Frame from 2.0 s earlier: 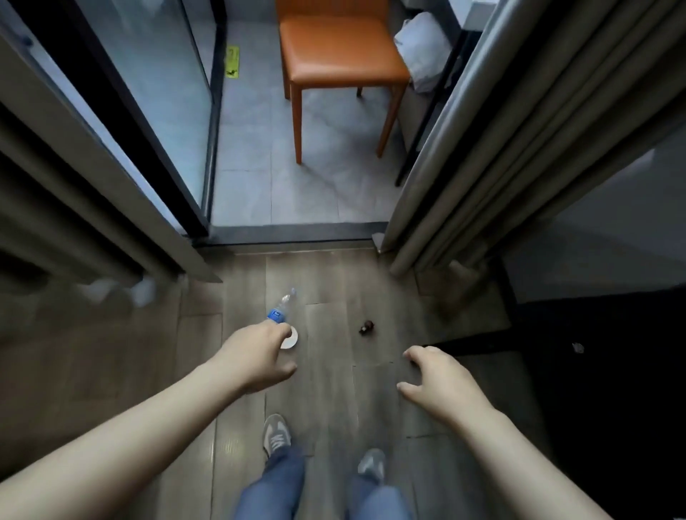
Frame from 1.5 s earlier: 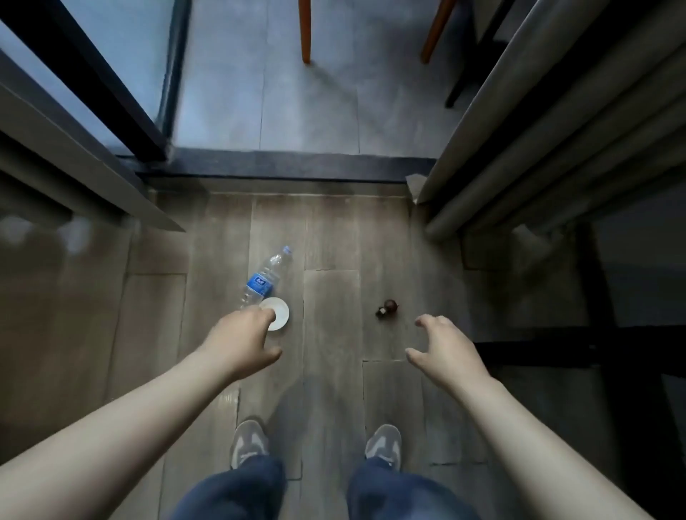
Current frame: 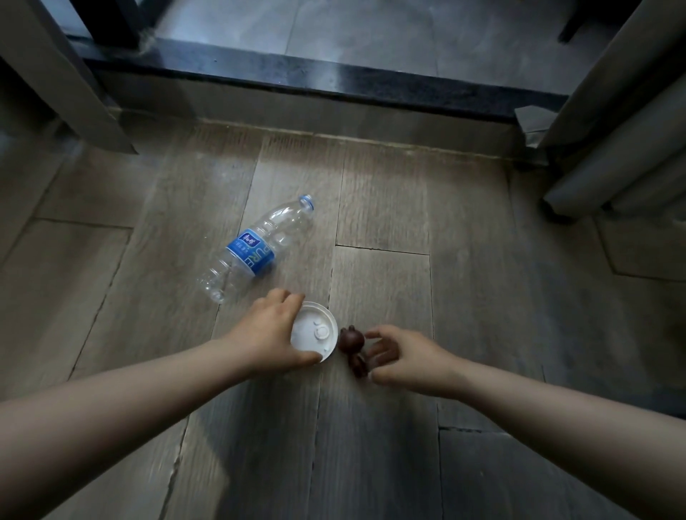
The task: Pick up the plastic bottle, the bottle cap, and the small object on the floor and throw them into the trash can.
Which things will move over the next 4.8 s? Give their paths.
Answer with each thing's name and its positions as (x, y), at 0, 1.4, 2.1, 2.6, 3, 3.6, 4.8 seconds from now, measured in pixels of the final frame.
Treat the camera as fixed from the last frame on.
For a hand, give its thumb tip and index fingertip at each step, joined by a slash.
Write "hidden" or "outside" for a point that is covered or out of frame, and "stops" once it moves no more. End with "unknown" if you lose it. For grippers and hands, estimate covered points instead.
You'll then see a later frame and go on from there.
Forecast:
clear plastic bottle with blue label: (257, 247) (257, 247) (289, 263) (394, 269) outside hidden hidden
white round plastic lid: (311, 331) (259, 348) (180, 347) (240, 300) (456, 181) hidden hidden
small dark brown figurine: (354, 348) (280, 342) (209, 336) (263, 293) (427, 230) hidden hidden
left hand: (323, 356)/(307, 298) (281, 356)/(266, 340) (213, 351)/(192, 348) (266, 303)/(256, 303) (496, 220)/(457, 233) unknown
right hand: (369, 374)/(363, 334) (359, 298)/(353, 258) (290, 279)/(280, 246) (366, 287)/(384, 259) outside unknown

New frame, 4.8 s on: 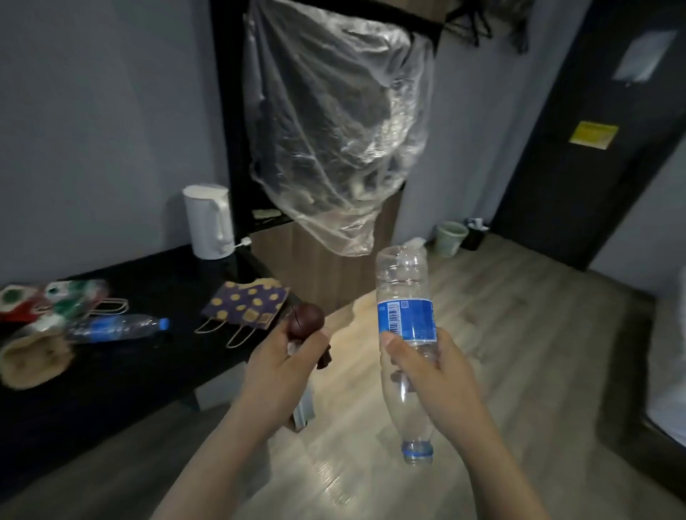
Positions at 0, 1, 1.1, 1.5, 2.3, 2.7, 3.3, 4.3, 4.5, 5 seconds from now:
clear plastic bottle with blue label: (408, 346) (493, 233) (503, 229) (540, 199) (531, 172) (538, 166) (522, 161) (493, 184) (486, 191) (471, 198)
white round plastic lid: (294, 347) (434, 200) (447, 197) (490, 175) (495, 157) (507, 149) (495, 145) (479, 164) hidden hidden
small dark brown figurine: (308, 324) (446, 174) (460, 174) (505, 155) (508, 136) (520, 133) (507, 129) (497, 138) (491, 147) (480, 173)
left hand: (324, 327)/(323, 329) (447, 212)/(446, 218) (459, 210)/(457, 214) (493, 189)/(493, 191) (498, 167)/(498, 168) (506, 160)/(507, 159) (494, 154)/(496, 152) (481, 167)/(479, 167) (476, 176)/(475, 176) (468, 199)/(466, 197)
right hand: (385, 335)/(397, 336) (482, 224)/(490, 235) (494, 221)/(500, 230) (532, 193)/(535, 201) (525, 170)/(529, 175) (532, 163)/(534, 170) (517, 163)/(523, 163) (492, 182)/(493, 188) (485, 190)/(487, 196) (477, 209)/(479, 211)

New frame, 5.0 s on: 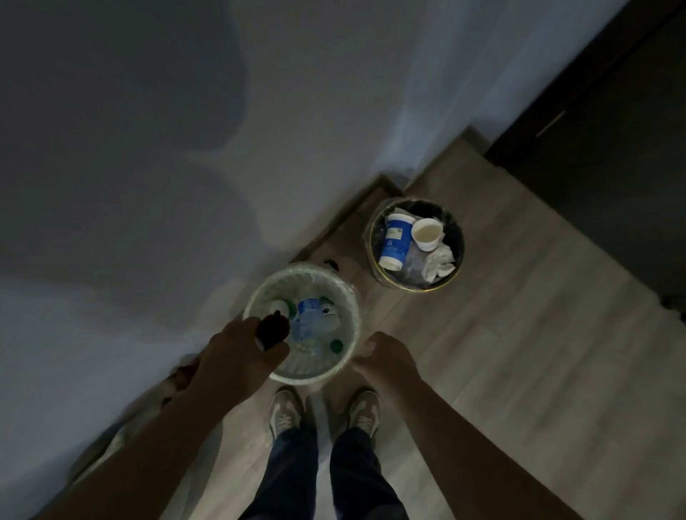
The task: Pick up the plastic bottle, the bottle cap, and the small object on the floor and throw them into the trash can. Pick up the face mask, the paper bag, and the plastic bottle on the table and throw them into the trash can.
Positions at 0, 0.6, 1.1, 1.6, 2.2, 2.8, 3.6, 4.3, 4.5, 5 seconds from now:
white round plastic lid: hidden hidden hidden (432, 264) outside hidden hidden hidden hidden hidden
small dark brown figurine: (272, 331) (475, 263) (473, 265) (491, 257) (491, 257) hidden hidden hidden hidden hidden
left hand: (282, 341)/(261, 347) (428, 283)/(412, 271) (444, 275)/(435, 246) (429, 281)/(425, 262) outside unknown
right hand: (350, 358)/(364, 348) (473, 337)/(479, 327) (470, 349)/(476, 339) (469, 336)/(476, 325) outside unknown

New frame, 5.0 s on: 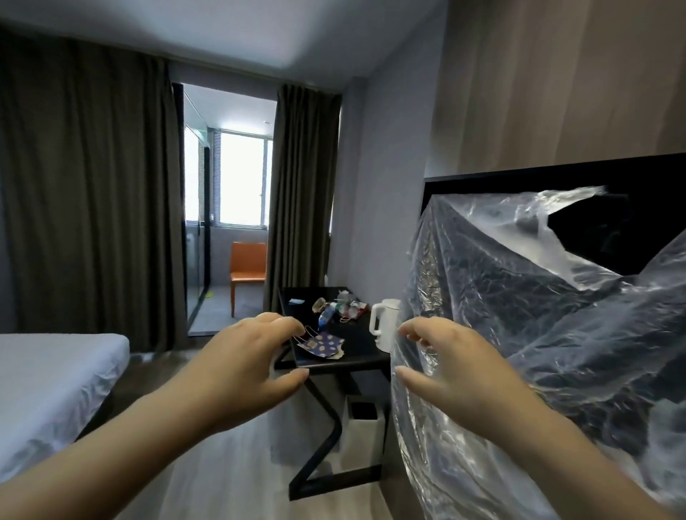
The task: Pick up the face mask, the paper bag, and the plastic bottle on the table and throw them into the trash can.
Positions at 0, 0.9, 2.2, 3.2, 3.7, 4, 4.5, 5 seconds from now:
purple polka-dot paper bag: (323, 345) (323, 345) (323, 345) (320, 341) (323, 337) (325, 332) (327, 334) (332, 332)
left hand: (318, 369)/(318, 324) (276, 277)/(278, 267) (290, 275)/(294, 272) (310, 304)/(315, 305) (309, 307)/(313, 308) (309, 307)/(314, 308) (310, 309)/(314, 310) (302, 305)/(305, 305)
right hand: (391, 364)/(391, 325) (312, 281)/(317, 268) (311, 281)/(318, 278) (322, 330)/(341, 333) (319, 331)/(338, 329) (321, 328)/(338, 327) (323, 333)/(343, 333) (321, 303)/(329, 302)

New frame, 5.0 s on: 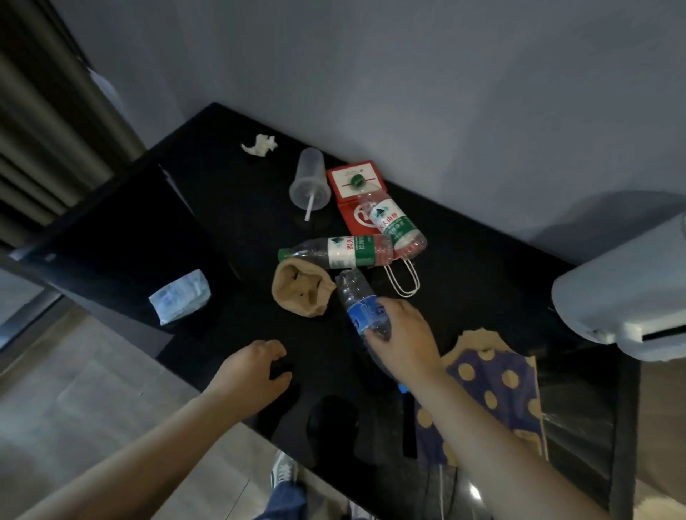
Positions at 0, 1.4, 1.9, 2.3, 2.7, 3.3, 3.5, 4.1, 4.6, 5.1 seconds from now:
clear plastic bottle with blue label and blue cap: (371, 325) (378, 335) (375, 340) (377, 345) (377, 347) (379, 347) (374, 347) (376, 351) (389, 369) (490, 455)
light blue folded face mask: (180, 296) (234, 298) (231, 306) (276, 320) (262, 321) (262, 321) (271, 298) (270, 297) (268, 307) (451, 512)
brown molded paper cup holder: (302, 287) (302, 287) (302, 287) (302, 287) (310, 281) (282, 276) (260, 317) (265, 340) (277, 347) (376, 393)
left hand: (293, 372)/(291, 351) (262, 314)/(240, 272) (291, 290)/(262, 270) (285, 296)/(264, 279) (303, 312)/(318, 255) (281, 287)/(277, 288) (268, 351)/(266, 299) (278, 350)/(271, 289) (287, 338)/(277, 302) (381, 373)/(384, 346)
right hand: (366, 327)/(377, 294) (352, 324)/(371, 277) (347, 339)/(383, 290) (350, 345)/(386, 297) (351, 346)/(387, 298) (354, 347)/(390, 298) (350, 347)/(385, 297) (350, 350)/(386, 301) (360, 364)/(407, 317) (459, 442)/(548, 411)

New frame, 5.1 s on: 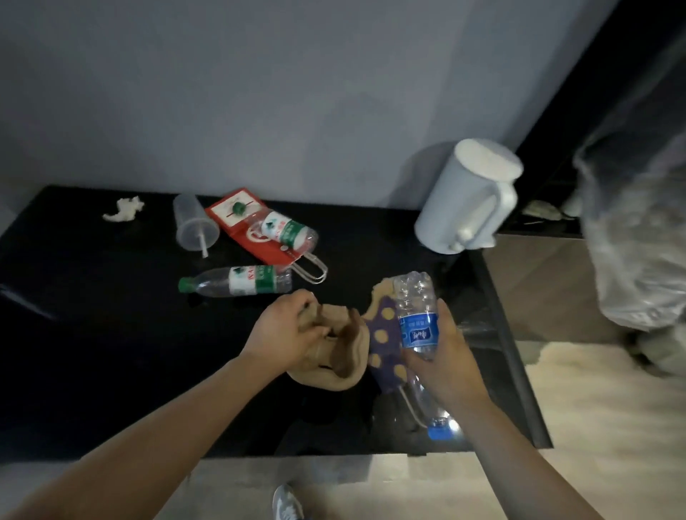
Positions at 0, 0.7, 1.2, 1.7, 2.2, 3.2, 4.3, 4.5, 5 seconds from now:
clear plastic bottle with blue label and blue cap: (423, 348) outside hidden outside outside outside outside outside outside
light blue folded face mask: (408, 381) outside outside outside outside outside hidden hidden hidden
brown molded paper cup holder: (330, 346) outside outside outside outside outside outside outside outside
left hand: (326, 329)/(320, 310) outside outside outside outside outside outside outside outside

